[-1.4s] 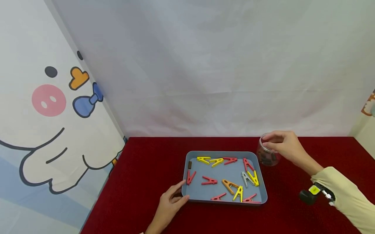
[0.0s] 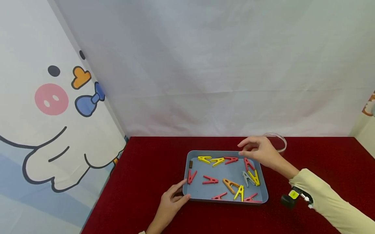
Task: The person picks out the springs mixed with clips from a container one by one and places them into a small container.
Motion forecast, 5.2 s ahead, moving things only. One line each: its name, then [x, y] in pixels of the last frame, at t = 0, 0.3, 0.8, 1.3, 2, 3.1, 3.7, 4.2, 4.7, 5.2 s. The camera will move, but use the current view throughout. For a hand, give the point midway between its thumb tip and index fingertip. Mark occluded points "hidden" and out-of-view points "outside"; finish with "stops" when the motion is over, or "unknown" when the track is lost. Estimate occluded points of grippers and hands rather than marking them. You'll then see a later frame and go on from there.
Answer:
right hand: [233, 149] [229, 149] [221, 151] [213, 154] [204, 157] [189, 161] [187, 164] [188, 160] [190, 161] [192, 161]

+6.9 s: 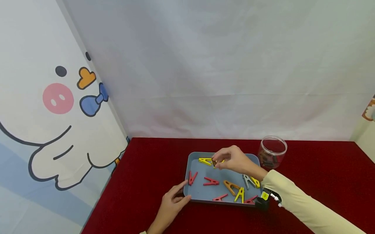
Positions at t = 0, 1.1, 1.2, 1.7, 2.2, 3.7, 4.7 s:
short dark brown spring: [214, 162] [226, 160] [227, 160] [233, 158] [241, 156] [265, 144] hidden
right hand: [210, 161] [222, 158] [223, 158] [229, 157] [236, 156] [258, 143] [264, 142]

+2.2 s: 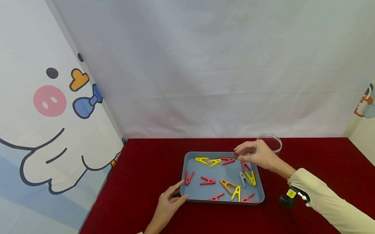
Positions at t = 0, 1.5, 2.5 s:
short dark brown spring: [237, 155] [260, 142] hidden
right hand: [231, 154] [253, 142] [260, 140]

